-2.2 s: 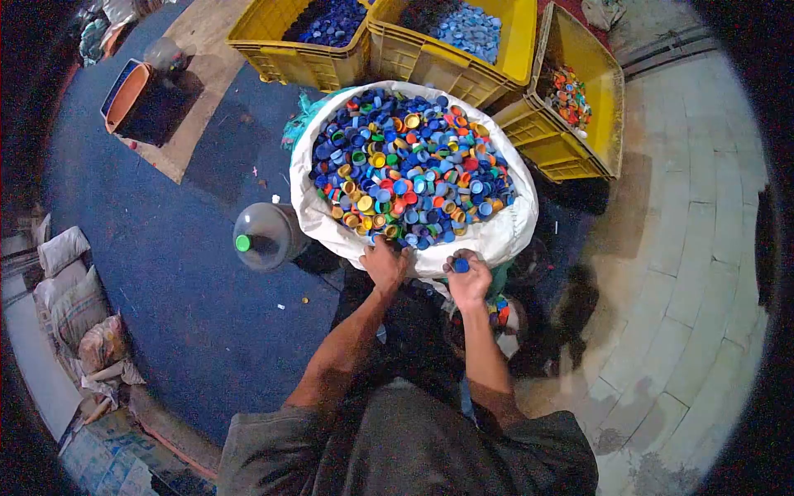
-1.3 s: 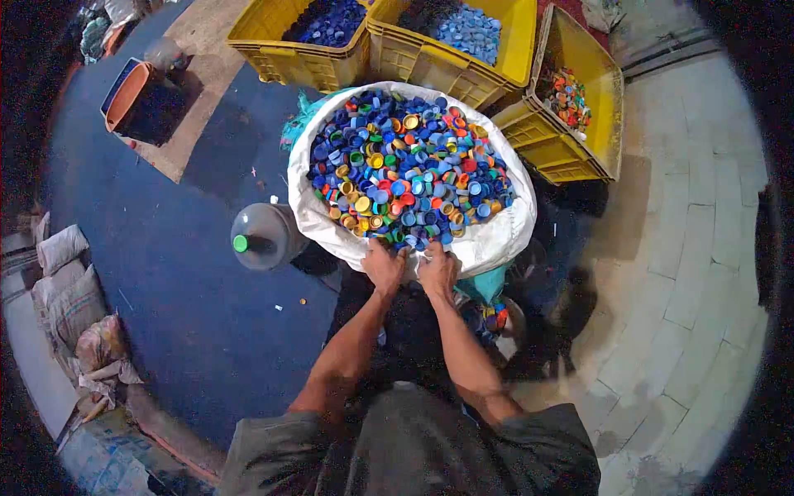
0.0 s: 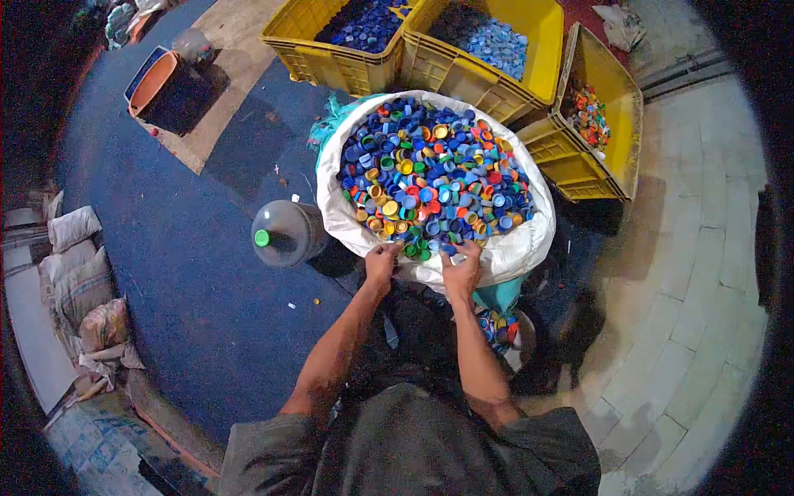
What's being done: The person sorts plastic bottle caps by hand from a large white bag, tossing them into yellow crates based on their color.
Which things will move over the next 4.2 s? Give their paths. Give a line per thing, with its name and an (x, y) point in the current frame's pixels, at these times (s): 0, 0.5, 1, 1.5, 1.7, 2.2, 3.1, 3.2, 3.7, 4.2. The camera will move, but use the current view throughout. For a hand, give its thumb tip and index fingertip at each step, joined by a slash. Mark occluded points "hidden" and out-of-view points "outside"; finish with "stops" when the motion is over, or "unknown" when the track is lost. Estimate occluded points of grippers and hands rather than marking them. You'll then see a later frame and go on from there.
handful of dark blue caps: (454, 257) (460, 261) (445, 249) (406, 167) (388, 25) hidden hidden hidden hidden hidden
handful of dark blue caps: (385, 261) (389, 248) (394, 235) (359, 150) (341, 10) hidden hidden hidden hidden hidden
handful of yellow caps: hidden hidden hidden hidden hidden hidden (388, 206) (391, 204) (436, 239) (432, 245)
left hand: (400, 243)/(397, 249) (411, 234)/(394, 241) (387, 224)/(398, 223) (357, 133)/(368, 137) (322, 9)/(328, 18) (341, 162)/(341, 166) (359, 249)/(357, 247) (359, 244)/(357, 243) (380, 205)/(363, 200) (375, 198)/(365, 195)
right hand: (442, 254)/(464, 244) (445, 257)/(474, 245) (462, 241)/(446, 231) (418, 157)/(408, 151) (408, 30)/(402, 33) (432, 169)/(440, 160) (382, 213)/(401, 191) (385, 210)/(406, 189) (450, 233)/(436, 228) (430, 225)/(428, 227)

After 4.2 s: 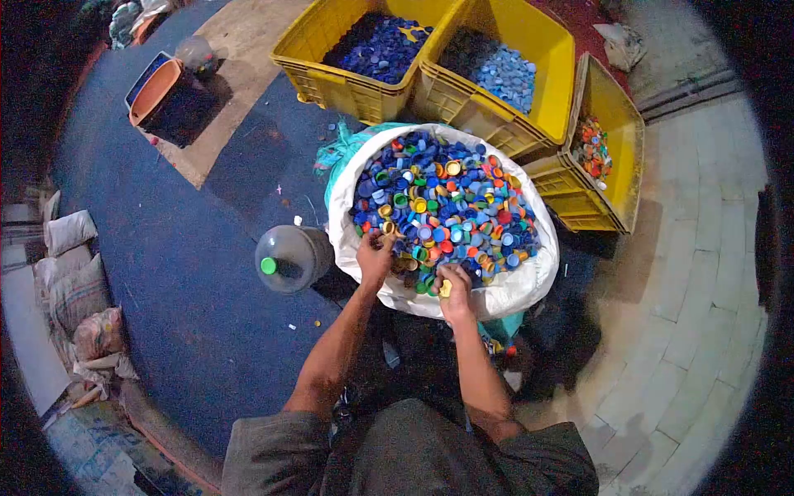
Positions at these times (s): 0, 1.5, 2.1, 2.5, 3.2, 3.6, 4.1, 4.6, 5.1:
handful of yellow caps: (445, 288) (441, 284) (496, 308) (520, 309) hidden hidden hidden hidden hidden
handful of yellow caps: (387, 229) (381, 262) (449, 271) (505, 277) hidden hidden hidden hidden hidden
handful of green caps: hidden hidden hidden hidden hidden hidden hidden (444, 243) (469, 304)
left hand: (390, 238)/(380, 234) (389, 265)/(380, 262) (448, 262)/(455, 266) (504, 262)/(512, 268) (506, 198)/(510, 213) (384, 284)/(388, 292) (380, 288)/(382, 292) (393, 285)/(390, 284) (429, 275)/(416, 264)
right hand: (445, 269)/(442, 269) (437, 266)/(444, 254) (506, 294)/(501, 284) (534, 296)/(529, 291) (578, 271)/(577, 263) (452, 290)/(462, 282) (423, 263)/(430, 239) (439, 246)/(451, 232) (485, 293)/(477, 294)

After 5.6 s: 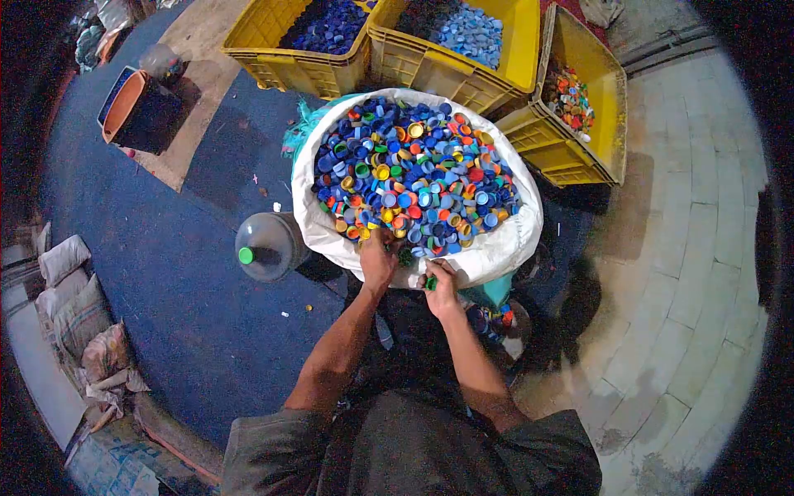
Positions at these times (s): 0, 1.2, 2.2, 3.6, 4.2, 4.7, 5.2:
handful of green caps: (431, 283) (405, 259) (440, 258) hidden hidden hidden hidden
handful of green caps: (392, 247) (350, 268) (388, 263) hidden hidden hidden hidden
left hand: (395, 247)/(385, 235) (347, 257)/(352, 255) (396, 267)/(375, 257) (631, 96)/(639, 110) (351, 261)/(344, 259) (353, 264)/(341, 260) (376, 259)/(361, 254)
right hand: (431, 261)/(433, 265) (408, 267)/(411, 251) (436, 262)/(448, 249) (658, 203)/(655, 181) (406, 280)/(414, 269) (399, 258)/(404, 247) (409, 255)/(415, 247)

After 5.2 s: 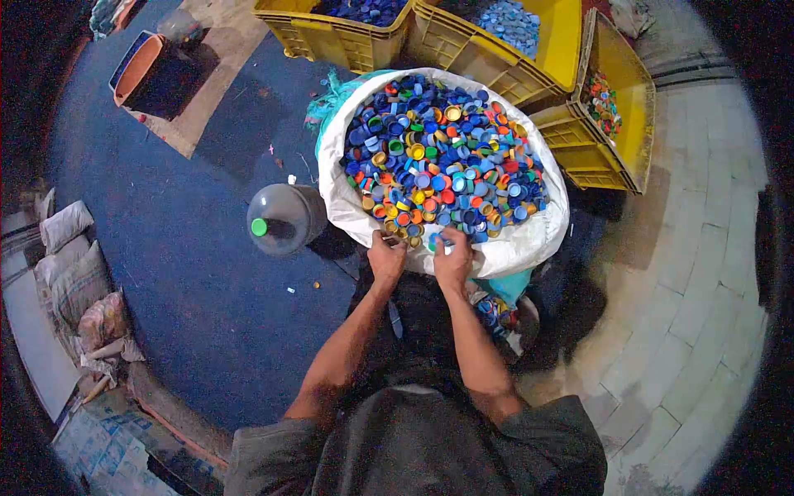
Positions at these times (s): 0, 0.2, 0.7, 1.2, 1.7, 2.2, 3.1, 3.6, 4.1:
handful of light blue caps: (445, 246) (454, 251) (460, 263) (443, 223) (449, 228) (454, 240) (501, 213) hidden hidden
handful of light blue caps: hidden (409, 233) (409, 231) hidden hidden hidden (470, 186) hidden hidden
left hand: (404, 241)/(388, 235) (411, 235)/(392, 231) (412, 231)/(398, 230) (384, 243)/(381, 240) (399, 235)/(383, 218) (405, 229)/(388, 211) (467, 160)/(474, 168) (503, 5)/(512, 18) (376, 234)/(369, 230)
right hand: (440, 240)/(448, 232) (455, 250)/(462, 241) (462, 251)/(465, 240) (442, 231)/(452, 213) (443, 233)/(458, 215) (446, 246)/(464, 228) (517, 205)/(512, 192) (615, 128)/(602, 113) (432, 245)/(439, 237)

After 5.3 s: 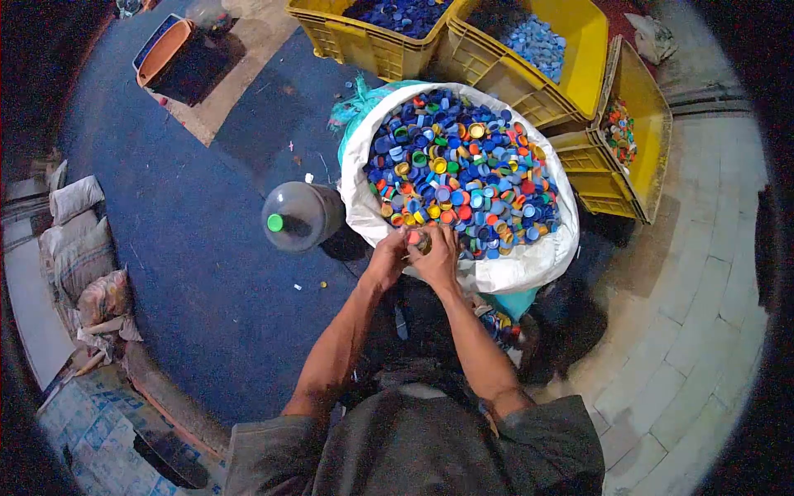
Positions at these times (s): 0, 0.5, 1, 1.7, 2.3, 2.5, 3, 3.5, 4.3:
translucent cap with red insert: (414, 237) (418, 235) (421, 228) (432, 230) (431, 227) (429, 223) (432, 229) (424, 217) (429, 220)
left hand: (401, 227)/(415, 230) (408, 231)/(418, 229) (416, 226)/(420, 218) (438, 236)/(429, 220) (430, 241)/(426, 215) (430, 240)/(424, 217) (436, 238)/(430, 217) (418, 220)/(422, 205) (424, 219)/(431, 211)
right hand: (415, 245)/(426, 230) (418, 244)/(426, 230) (423, 240)/(432, 226) (445, 222)/(432, 220) (447, 223)/(430, 216) (452, 220)/(431, 214) (450, 223)/(439, 217) (437, 230)/(439, 217) (444, 234)/(448, 222)

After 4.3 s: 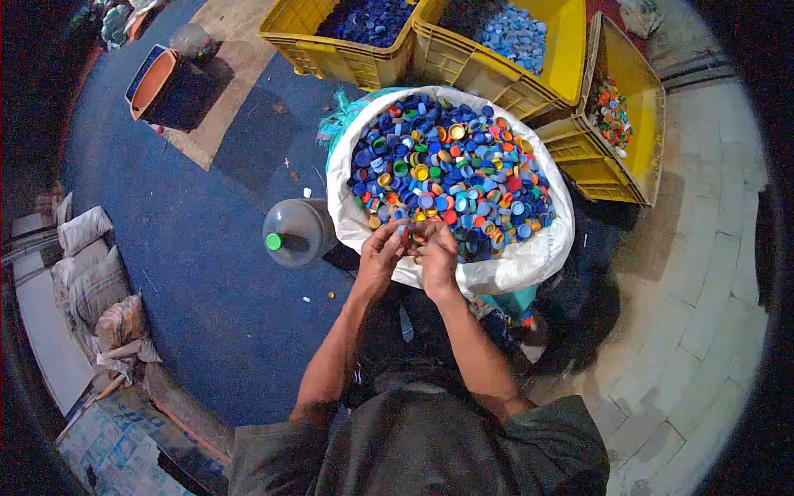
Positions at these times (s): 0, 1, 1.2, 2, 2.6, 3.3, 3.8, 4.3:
translucent cap with red insert: (404, 232) (404, 242) (412, 247) hidden hidden hidden hidden hidden
handful of orange caps: hidden hidden hidden hidden hidden (381, 204) (361, 252) (376, 248)
handful of orange caps: hidden hidden hidden hidden hidden hidden (426, 223) (451, 220)
left hand: (398, 232)/(406, 222) (411, 245)/(399, 228) (418, 254)/(409, 231) (419, 237)/(409, 207) (419, 230)/(415, 206) (380, 208)/(380, 198) (362, 234)/(368, 236) (412, 249)/(398, 240)
right hand: (422, 244)/(425, 232) (425, 242)/(414, 236) (431, 236)/(416, 232) (445, 238)/(452, 224) (442, 227)/(445, 208) (450, 238)/(452, 235) (419, 228)/(432, 214) (460, 199)/(448, 200)

